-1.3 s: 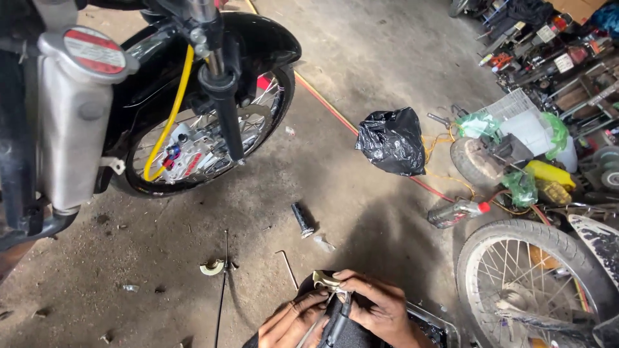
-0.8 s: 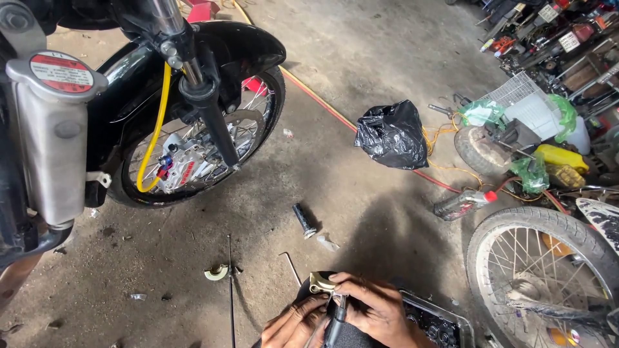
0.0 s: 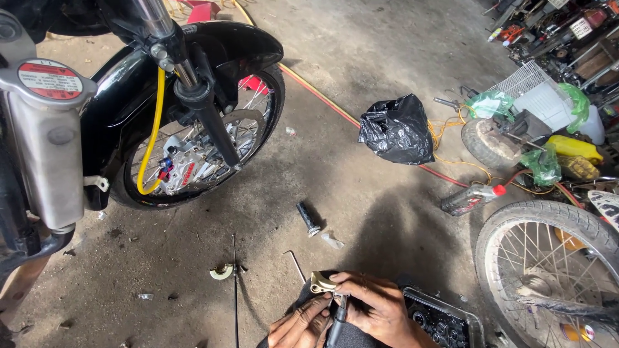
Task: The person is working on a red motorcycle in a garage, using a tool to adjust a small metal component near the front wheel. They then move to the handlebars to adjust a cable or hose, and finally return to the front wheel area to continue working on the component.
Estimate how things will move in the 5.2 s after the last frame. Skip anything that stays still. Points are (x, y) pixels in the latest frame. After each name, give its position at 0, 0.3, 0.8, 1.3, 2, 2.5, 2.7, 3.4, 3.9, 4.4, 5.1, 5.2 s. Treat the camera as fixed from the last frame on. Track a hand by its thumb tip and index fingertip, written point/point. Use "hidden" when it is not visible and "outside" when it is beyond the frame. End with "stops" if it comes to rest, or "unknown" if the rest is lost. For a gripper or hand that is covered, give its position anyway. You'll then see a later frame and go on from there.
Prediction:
pale gold metal throttle housing half: (323, 283) (322, 283) (324, 283) (323, 283) (322, 281) (322, 281) (323, 279) (326, 284) (328, 285) (327, 281) (320, 269) (311, 273)
black throttle cable with rubber sleeve: (339, 322) (338, 321) (342, 321) (342, 322) (341, 320) (342, 319) (341, 319) (347, 322) (348, 323) (347, 324) (346, 312) (338, 318)
left hand: (325, 307)/(328, 298) (329, 307)/(327, 297) (325, 308)/(329, 297) (323, 307)/(330, 295) (319, 304)/(328, 293) (326, 302)/(329, 294) (326, 304)/(331, 294) (331, 302)/(331, 293) (336, 305)/(333, 296) (326, 314)/(323, 298) (312, 309)/(301, 283) (313, 294)/(299, 266)
right hand: (337, 301)/(337, 287) (336, 300)/(336, 286) (339, 299)/(338, 286) (337, 299)/(338, 285) (336, 297)/(336, 283) (335, 295)/(336, 281) (337, 296)/(336, 280) (344, 300)/(341, 284) (344, 300)/(343, 284) (345, 299)/(342, 282) (337, 289)/(339, 271) (326, 296)/(329, 275)

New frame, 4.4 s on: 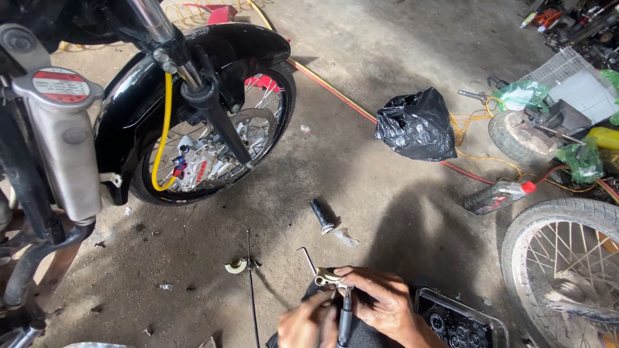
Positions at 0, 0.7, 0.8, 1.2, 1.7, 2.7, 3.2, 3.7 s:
pale gold metal throttle housing half: (328, 277) (314, 263) (304, 267) (295, 282) (275, 268) outside (297, 287) hidden
black throttle cable with rubber sleeve: (345, 320) (339, 306) (330, 312) (321, 320) (302, 312) (335, 223) (230, 327) outside
left hand: (328, 310)/(325, 295) (311, 304)/(302, 278) (309, 289)/(295, 260) (287, 301)/(292, 280) (257, 294)/(255, 277) outside (289, 280)/(290, 275) outside
right hand: (345, 295)/(342, 278) (331, 284)/(333, 266) (319, 290)/(322, 269) (317, 295)/(305, 284) (312, 272)/(305, 256) (366, 297)/(358, 274) unknown

